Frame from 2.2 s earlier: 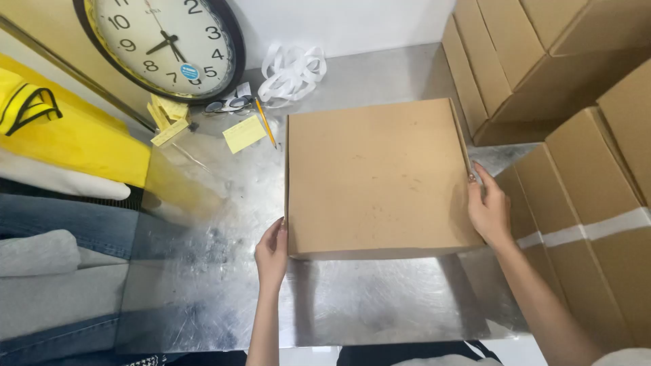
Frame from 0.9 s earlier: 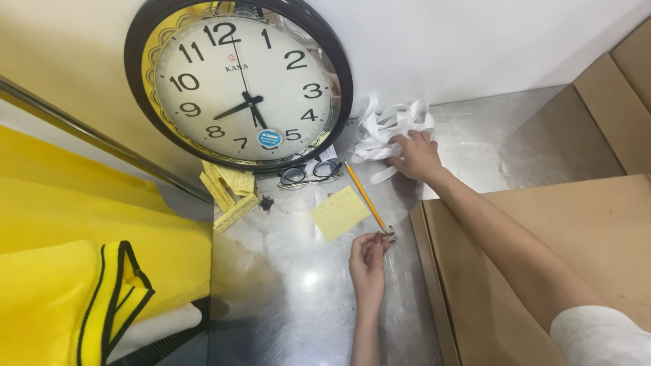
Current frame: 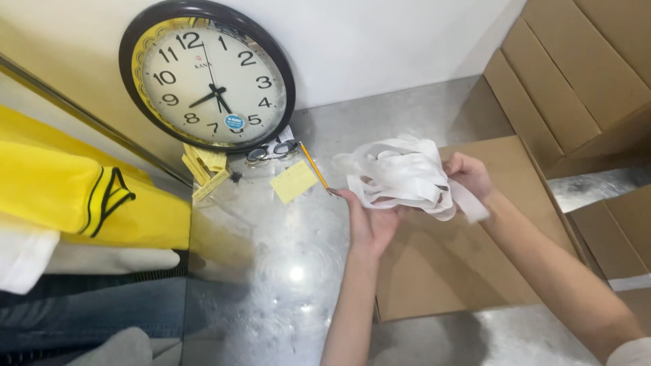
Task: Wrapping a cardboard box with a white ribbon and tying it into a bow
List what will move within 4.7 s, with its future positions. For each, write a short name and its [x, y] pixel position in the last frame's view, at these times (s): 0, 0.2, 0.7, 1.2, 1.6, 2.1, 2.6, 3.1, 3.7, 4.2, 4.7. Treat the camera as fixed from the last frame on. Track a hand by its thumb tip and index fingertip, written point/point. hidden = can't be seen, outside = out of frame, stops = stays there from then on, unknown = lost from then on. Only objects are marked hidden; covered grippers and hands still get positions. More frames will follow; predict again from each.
long white ribbon: [402, 177] [391, 177] [347, 177] [307, 207] [324, 216] [316, 216] [313, 220] [312, 223] [307, 221] [312, 223] [306, 226]
left hand: [335, 188]/[376, 165] [333, 157]/[339, 142] [321, 148]/[318, 135] [241, 184]/[245, 191] [332, 194]/[310, 161] [383, 181]/[386, 195] [372, 174]/[381, 188] [382, 181]/[385, 198] [370, 181]/[378, 191] [396, 213]/[397, 222] [350, 180]/[398, 198]
right hand: [441, 161]/[426, 173] [434, 171]/[419, 174] [401, 202]/[391, 184] [424, 176]/[425, 156] [414, 183]/[411, 156] [435, 180]/[435, 146] [437, 170]/[444, 156] [397, 183]/[391, 186] [420, 166]/[404, 202] [392, 188]/[375, 193] [370, 231]/[365, 256]

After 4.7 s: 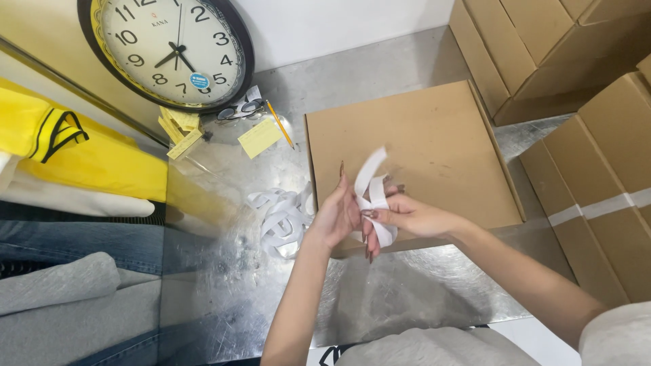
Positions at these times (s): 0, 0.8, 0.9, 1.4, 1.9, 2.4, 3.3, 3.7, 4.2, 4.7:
long white ribbon: [300, 216] [329, 194] [329, 194] [297, 218] [299, 214] [335, 158] [330, 152] [334, 154] [342, 178] [337, 151]
left hand: [341, 164]/[392, 178] [323, 165]/[336, 151] [322, 166]/[335, 152] [346, 180]/[378, 188] [398, 167]/[400, 178] [330, 121]/[343, 130] [328, 122]/[343, 137] [331, 117]/[347, 133] [328, 125]/[344, 138] [335, 120]/[349, 137]
right hand: [366, 214]/[363, 239] [359, 227]/[363, 254] [360, 227]/[360, 247] [363, 173]/[359, 191] [367, 135]/[355, 155] [356, 177]/[363, 162] [340, 173]/[349, 149] [338, 176]/[346, 161] [357, 166]/[353, 164] [331, 197]/[342, 163]

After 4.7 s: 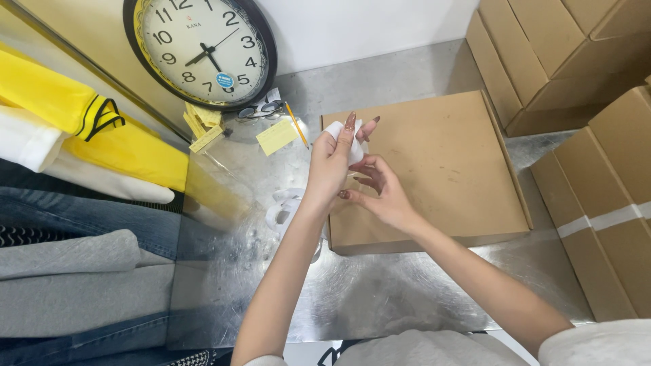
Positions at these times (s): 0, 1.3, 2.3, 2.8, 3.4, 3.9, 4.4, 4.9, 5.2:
long white ribbon: [351, 150] [329, 210] [350, 204] [322, 210] [352, 180] [332, 183] [323, 192] [301, 229] [298, 226]
left hand: [351, 121]/[364, 138] [234, 155]/[240, 155] [187, 229]/[207, 229] [373, 171]/[386, 172] [323, 167]/[326, 186] [264, 178]/[270, 196] [234, 205]/[235, 205] [386, 169]/[392, 180] [355, 172]/[351, 190]
right hand: [342, 196]/[355, 164] [383, 190]/[403, 210] [422, 167]/[446, 184] [391, 168]/[412, 187] [385, 164]/[411, 179] [417, 155]/[446, 172] [438, 151]/[467, 169] [394, 156]/[412, 181] [396, 161]/[420, 180]

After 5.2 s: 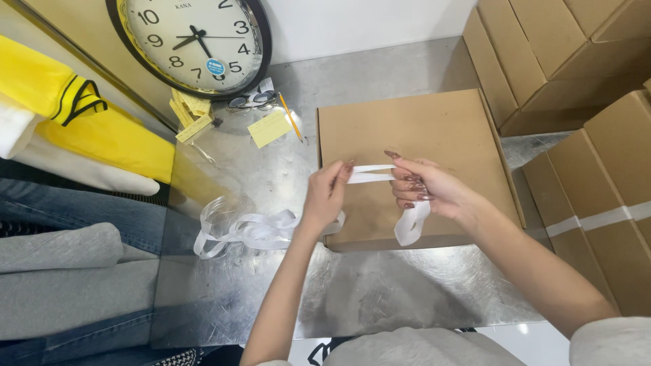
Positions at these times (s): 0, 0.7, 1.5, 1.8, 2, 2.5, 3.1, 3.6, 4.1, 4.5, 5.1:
flat brown cardboard box: [411, 167] [411, 167] [411, 167] [411, 167] [411, 167] [411, 167] [411, 167] [411, 167] [414, 172] [396, 190] [375, 215]
long white ribbon: [290, 222] [295, 193] [281, 213] [304, 206] [326, 195] [320, 206] [337, 204] [408, 183] [402, 180] [385, 200] [384, 187]
left hand: [349, 167]/[344, 185] [267, 177]/[265, 186] [361, 202]/[363, 199] [292, 187]/[289, 186] [253, 184]/[252, 194] [286, 165]/[289, 167] [290, 174]/[293, 176] [332, 180]/[336, 186] [332, 184]/[331, 184] [316, 209]/[316, 209] [318, 189]/[323, 193]
right hand: [390, 157]/[414, 178] [407, 160]/[422, 178] [387, 173]/[406, 193] [431, 145]/[448, 169] [541, 75]/[540, 100] [347, 225]/[337, 183] [415, 166]/[418, 162] [584, 117]/[555, 98] [504, 134]/[493, 127] [480, 154]/[472, 147] [521, 108]/[504, 102]

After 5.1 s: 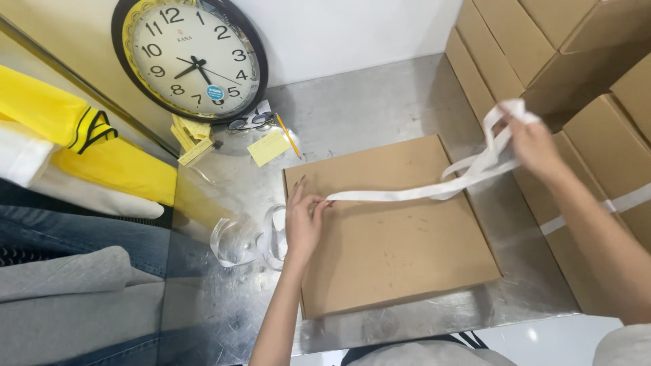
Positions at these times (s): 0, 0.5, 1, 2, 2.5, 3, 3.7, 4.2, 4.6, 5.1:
long white ribbon: [387, 195] [401, 195] [403, 195] [389, 201] [359, 206] [362, 208] [361, 209] [372, 204] [368, 206] [367, 203]
left hand: [323, 201]/[328, 204] [384, 197]/[384, 203] [391, 200]/[391, 200] [371, 205]/[373, 204] [313, 221]/[311, 223] [255, 247]/[225, 230] [227, 247]/[200, 222] [369, 197]/[365, 178] [339, 215]/[336, 221] [307, 222]/[299, 231]
right hand: [509, 113]/[493, 109] [501, 154]/[499, 156] [405, 207]/[397, 177] [393, 206]/[390, 209] [385, 197]/[384, 209] [385, 200]/[385, 211] [387, 199]/[387, 211] [385, 199]/[385, 210] [389, 199]/[388, 211] [400, 190]/[399, 202]

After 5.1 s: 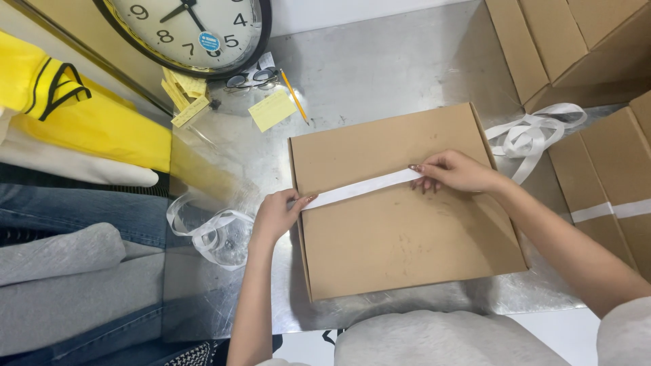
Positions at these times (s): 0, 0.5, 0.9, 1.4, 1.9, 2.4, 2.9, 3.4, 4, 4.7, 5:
flat brown cardboard box: [400, 195] [400, 195] [400, 195] [400, 195] [400, 195] [397, 197] [399, 194] [400, 180] [382, 114] [382, 81] [407, 105]
long white ribbon: [376, 183] [396, 180] [395, 185] [394, 190] [395, 193] [395, 190] [394, 184] [397, 172] [385, 137] [381, 135] [224, 214]
left hand: [309, 201]/[300, 210] [306, 194]/[290, 209] [295, 195]/[284, 212] [288, 199]/[289, 214] [290, 200]/[300, 216] [292, 199]/[307, 207] [289, 198]/[300, 197] [281, 188]/[292, 187] [256, 137]/[261, 125] [259, 130]/[268, 121] [268, 169]/[276, 163]
right hand: [415, 170]/[413, 184] [493, 155]/[489, 164] [498, 163]/[501, 168] [496, 168]/[499, 178] [497, 169]/[494, 179] [494, 169]/[488, 175] [488, 161]/[481, 162] [497, 146]/[489, 145] [492, 83]/[488, 74] [516, 91]/[517, 86] [537, 167]/[538, 164]

